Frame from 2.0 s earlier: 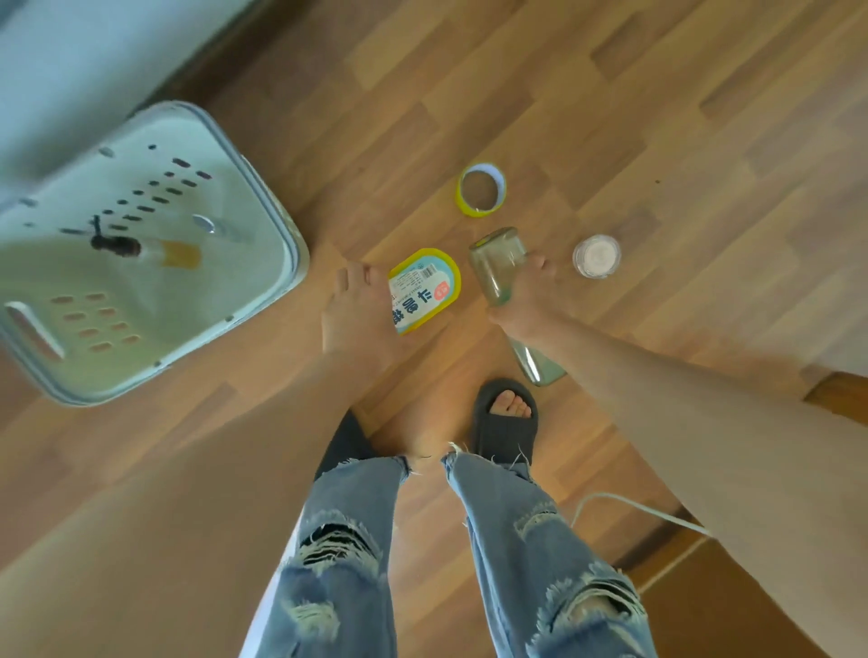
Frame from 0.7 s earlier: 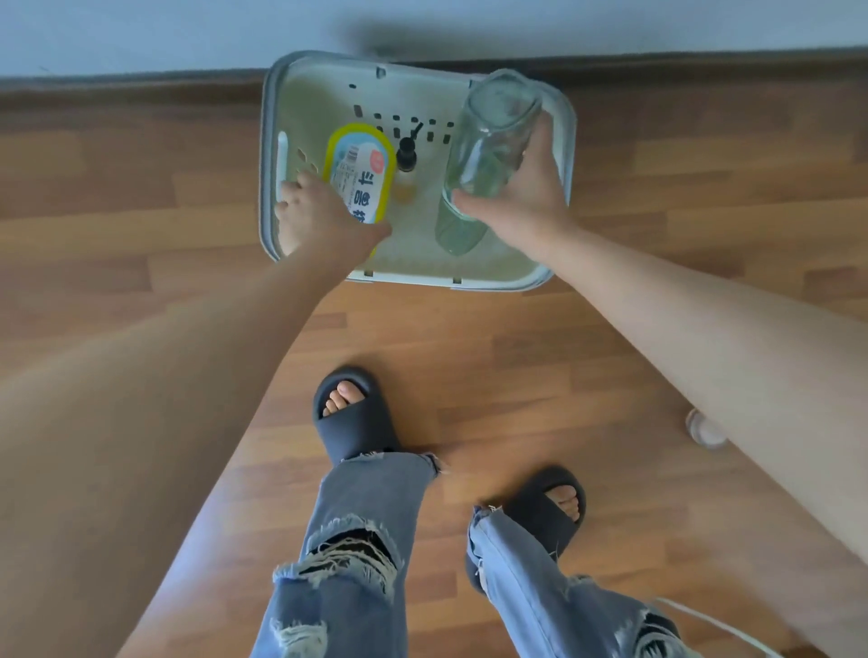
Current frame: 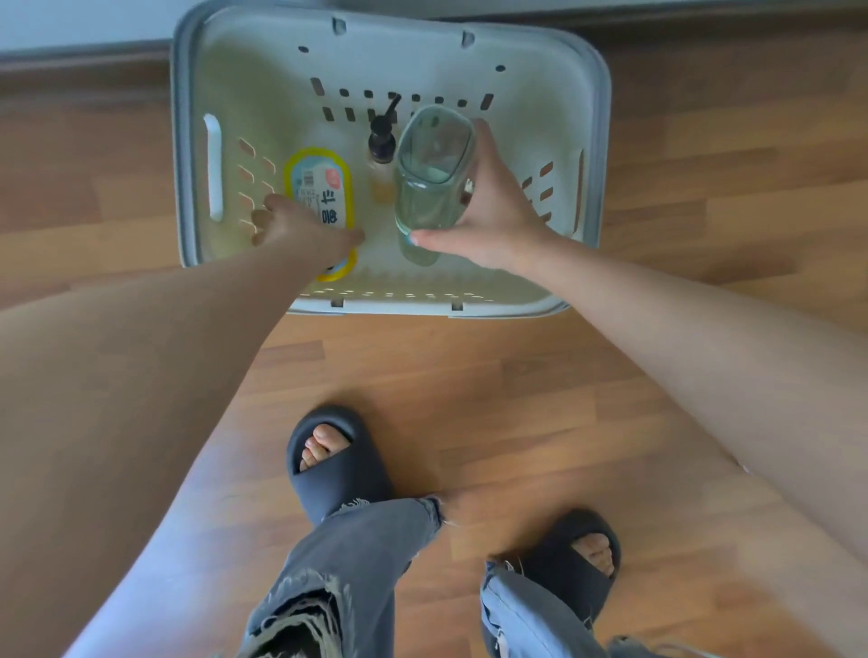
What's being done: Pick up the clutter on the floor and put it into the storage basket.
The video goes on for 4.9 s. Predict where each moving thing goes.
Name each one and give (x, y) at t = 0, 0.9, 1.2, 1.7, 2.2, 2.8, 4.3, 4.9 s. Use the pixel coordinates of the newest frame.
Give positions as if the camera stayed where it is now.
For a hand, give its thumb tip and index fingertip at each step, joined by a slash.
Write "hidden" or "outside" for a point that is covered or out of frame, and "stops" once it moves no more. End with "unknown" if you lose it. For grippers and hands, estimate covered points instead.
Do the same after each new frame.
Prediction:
yellow-rimmed oval box with label: (320, 210) (338, 219) (335, 219) (337, 219) stops
clear green bottle: (431, 180) (413, 202) (412, 204) (418, 213) stops
left hand: (365, 231)/(284, 214) (366, 252)/(292, 208) (370, 248)/(292, 209) (357, 243)/(295, 201) (349, 219)/(336, 152) (828, 306)/(808, 198) unknown
right hand: (414, 232)/(441, 146) (394, 259)/(418, 168) (392, 260)/(416, 169) (409, 279)/(426, 169) (510, 244)/(505, 149) outside unknown

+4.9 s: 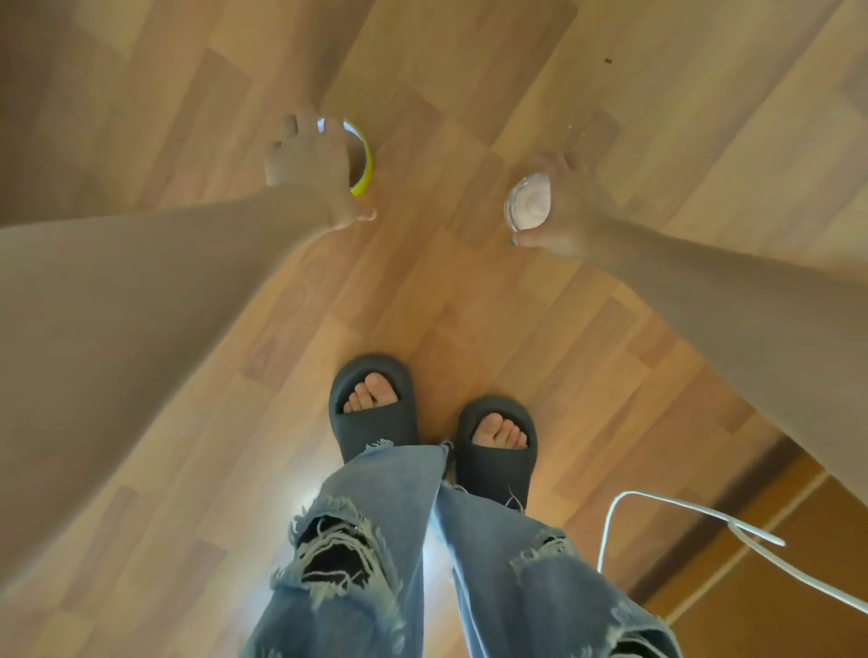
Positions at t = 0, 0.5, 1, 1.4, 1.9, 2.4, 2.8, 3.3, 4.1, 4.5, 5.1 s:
yellow tape roll: (343, 156) (341, 159) (330, 169) (233, 173) outside outside outside outside outside outside outside
small clear jar with pale pink top: (530, 204) (527, 206) (541, 193) (571, 183) (446, 407) outside outside outside outside outside outside
right hand: (512, 239)/(538, 160) (516, 243)/(529, 168) (535, 239)/(544, 139) (556, 271)/(565, 100) (452, 538)/(378, 274) outside outside outside outside outside outside

